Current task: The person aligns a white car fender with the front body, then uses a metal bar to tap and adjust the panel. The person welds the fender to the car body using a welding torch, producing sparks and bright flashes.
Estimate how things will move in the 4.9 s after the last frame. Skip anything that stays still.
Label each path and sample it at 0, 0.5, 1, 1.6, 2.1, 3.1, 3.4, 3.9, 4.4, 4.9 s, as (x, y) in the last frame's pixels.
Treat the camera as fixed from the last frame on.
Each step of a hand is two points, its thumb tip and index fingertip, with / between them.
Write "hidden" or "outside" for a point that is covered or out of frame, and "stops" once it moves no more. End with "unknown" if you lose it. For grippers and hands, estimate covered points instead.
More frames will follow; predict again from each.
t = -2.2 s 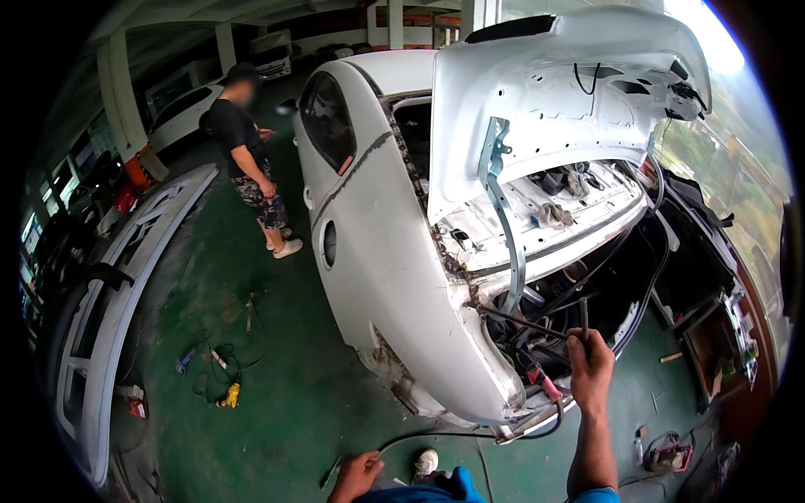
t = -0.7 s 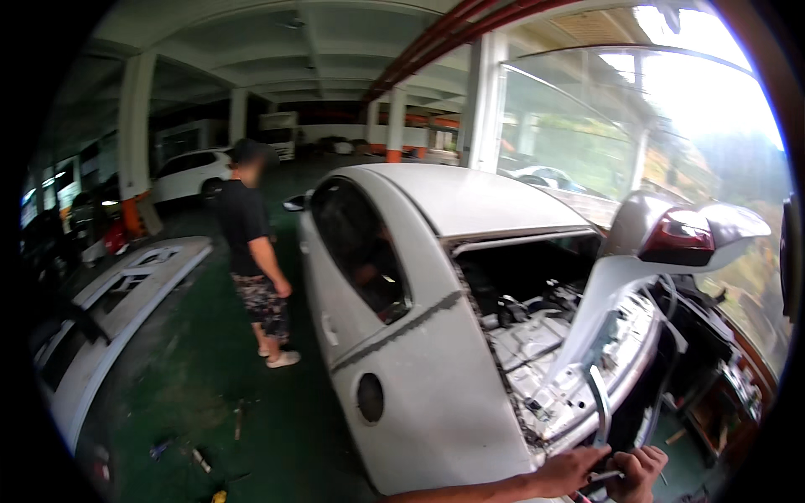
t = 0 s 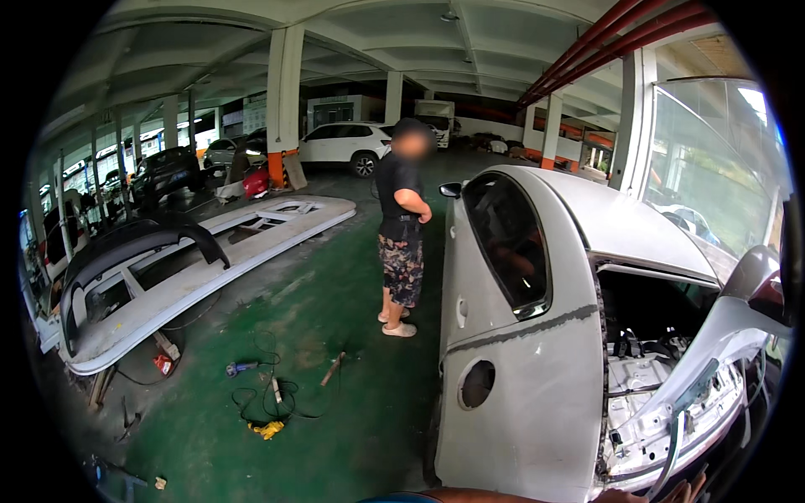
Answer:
metal T-handle wrench: hidden hidden hidden (663, 497) outside outside (647, 487) (655, 490) (657, 491) (650, 498)
left hand: outside outside outside outside outside outside/(616, 493) (612, 500)/(607, 497) outside outside/(623, 501) outside/(617, 499)

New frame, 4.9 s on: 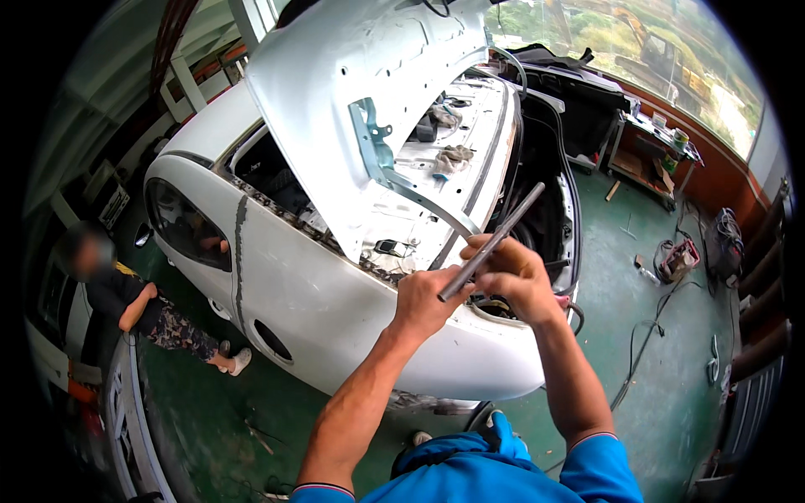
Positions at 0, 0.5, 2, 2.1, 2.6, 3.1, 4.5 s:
metal T-handle wrench: (488, 249) (498, 256) (515, 265) (516, 270) (513, 259) (479, 266) (462, 241)
left hand: (468, 285)/(458, 283) (468, 294)/(461, 289) (477, 297)/(467, 292) (480, 298)/(470, 290) (478, 297)/(466, 285) (455, 299)/(454, 291) (452, 295)/(449, 283)
right hand: (485, 281)/(472, 245) (478, 264)/(472, 254) (495, 270)/(495, 249) (494, 273)/(494, 250) (493, 268)/(494, 247) (469, 284)/(468, 252) (458, 269)/(457, 240)

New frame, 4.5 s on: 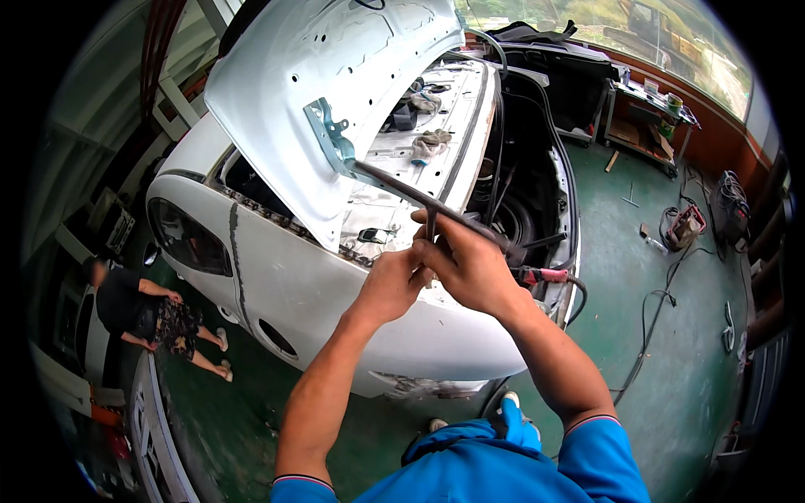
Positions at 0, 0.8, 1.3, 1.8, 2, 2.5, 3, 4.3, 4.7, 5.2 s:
metal T-handle wrench: (431, 220) (419, 222) (426, 225) (422, 235) (403, 230) (400, 253) (408, 268) (317, 270) (245, 378) (255, 400)
left hand: (431, 275)/(427, 264) (430, 265)/(428, 248) (442, 262)/(427, 257) (434, 268)/(427, 261) (435, 260)/(419, 257) (429, 277)/(429, 272) (434, 284)/(434, 278) (388, 269)/(380, 265) (311, 354)/(301, 349) (305, 386)/(295, 382)
right hand: (425, 248)/(422, 219) (418, 250)/(417, 220) (452, 266)/(447, 258) (429, 290)/(428, 281) (429, 290)/(430, 282) (423, 287)/(428, 281) (422, 286)/(427, 281) (432, 287)/(433, 280) (432, 288)/(434, 288) (438, 290)/(444, 286)

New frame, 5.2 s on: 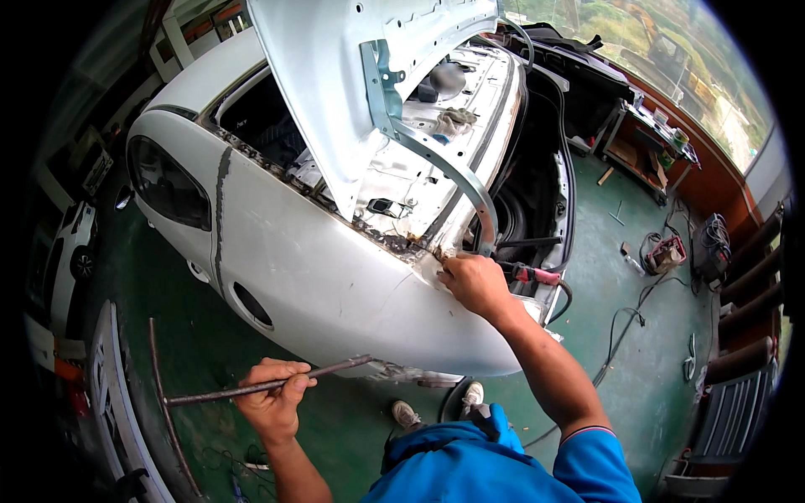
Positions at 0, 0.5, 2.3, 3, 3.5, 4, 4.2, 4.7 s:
metal T-handle wrench: (239, 391) (236, 399) (589, 331) (526, 289) (529, 290) (513, 291) (542, 276) (514, 292)
left hand: (300, 376)/(288, 371) (295, 389)/(283, 383) (520, 378)/(518, 365) (545, 332)/(530, 323) stops
right hand: (446, 276)/(451, 273) (439, 255)/(448, 257) (604, 360)/(591, 364) (552, 308)/(550, 304) (547, 312)/(545, 300) (549, 311)/(547, 301) (556, 302)/(555, 295) (545, 310)/(544, 301)

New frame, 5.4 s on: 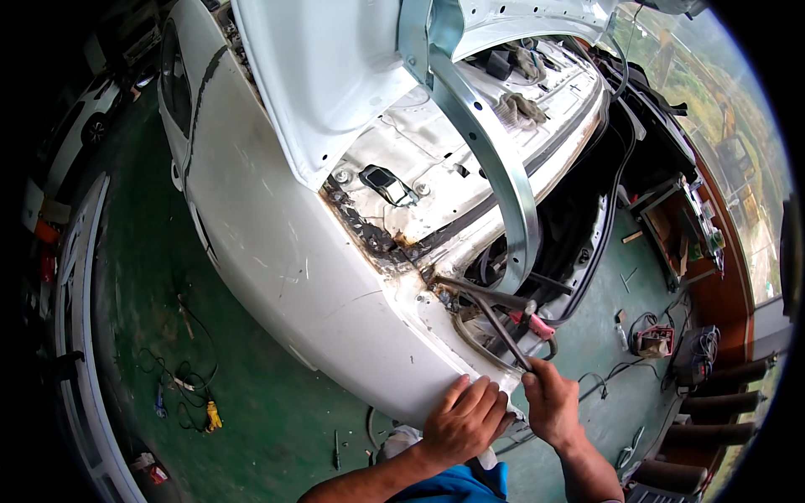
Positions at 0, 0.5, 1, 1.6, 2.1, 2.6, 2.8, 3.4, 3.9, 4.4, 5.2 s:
metal T-handle wrench: (499, 327) (541, 346) (502, 324) (547, 348) (516, 334) (501, 330) (538, 354) (521, 349) (518, 354) (506, 346) (511, 360)
right hand: (528, 375)/(528, 365) (545, 387)/(541, 377) (516, 378)/(522, 366) (535, 392)/(541, 379) (522, 386)/(529, 373) (513, 379)/(519, 368) (528, 384)/(534, 373) (522, 383)/(528, 370) (520, 382)/(527, 372) (515, 382)/(523, 370) (527, 394)/(533, 382)

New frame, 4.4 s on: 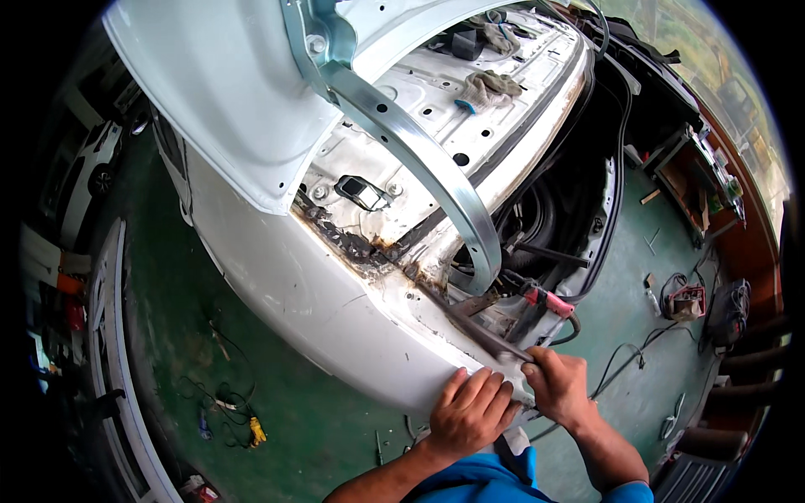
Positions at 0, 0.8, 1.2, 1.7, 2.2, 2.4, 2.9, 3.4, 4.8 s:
metal T-handle wrench: (491, 337) (498, 351) (651, 362) (648, 391) (552, 452) (558, 450) (570, 438) (599, 402) hidden
black and silver air tool: hidden hidden hidden (427, 299) (427, 299) (427, 299) (472, 291) (515, 284) (509, 381)
left hand: (516, 403)/(506, 388) (513, 403)/(508, 388) (401, 335)/(384, 305) (481, 424)/(482, 405) (475, 400)/(468, 376) (474, 398)/(468, 373) (488, 396)/(478, 376) (504, 403)/(493, 382) (543, 361)/(521, 370)
right hand: (522, 368)/(529, 356) (536, 380)/(541, 367) (631, 406)/(620, 402) (627, 404)/(622, 401) (542, 469)/(541, 470) (544, 468)/(541, 471) (571, 345)/(575, 334) (531, 307)/(537, 291) (536, 433)/(535, 405)

